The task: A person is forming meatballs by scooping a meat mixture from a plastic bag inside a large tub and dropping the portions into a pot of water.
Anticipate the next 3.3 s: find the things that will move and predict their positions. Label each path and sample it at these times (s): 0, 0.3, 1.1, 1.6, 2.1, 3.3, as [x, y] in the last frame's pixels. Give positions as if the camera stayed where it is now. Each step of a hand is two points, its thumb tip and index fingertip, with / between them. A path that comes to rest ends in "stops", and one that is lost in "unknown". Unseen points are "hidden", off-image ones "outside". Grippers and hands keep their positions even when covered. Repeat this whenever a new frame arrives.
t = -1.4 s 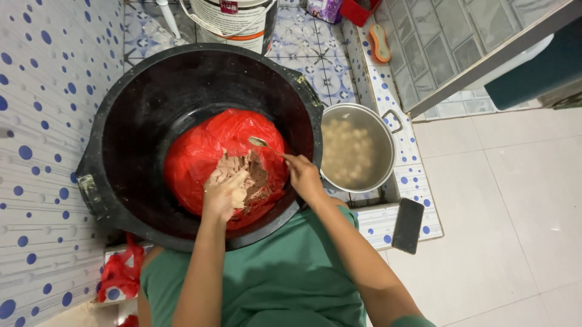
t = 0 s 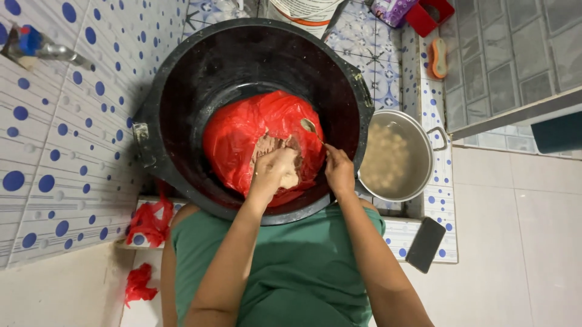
metal spoon: [317, 136] [317, 136] [316, 138] [320, 135] [308, 159] [393, 175]
portion of pale meat mixture: [288, 174] [284, 164] [285, 167] [285, 164] [285, 165] [388, 163]
left hand: [292, 159]/[291, 158] [303, 168]/[297, 163] [303, 173]/[295, 168] [307, 163]/[301, 160] [308, 169]/[297, 163] [290, 171]/[287, 170]
right hand: [330, 154]/[325, 144] [329, 152]/[325, 145] [329, 153]/[325, 145] [331, 152]/[327, 145] [334, 185]/[325, 174] [400, 189]/[399, 187]

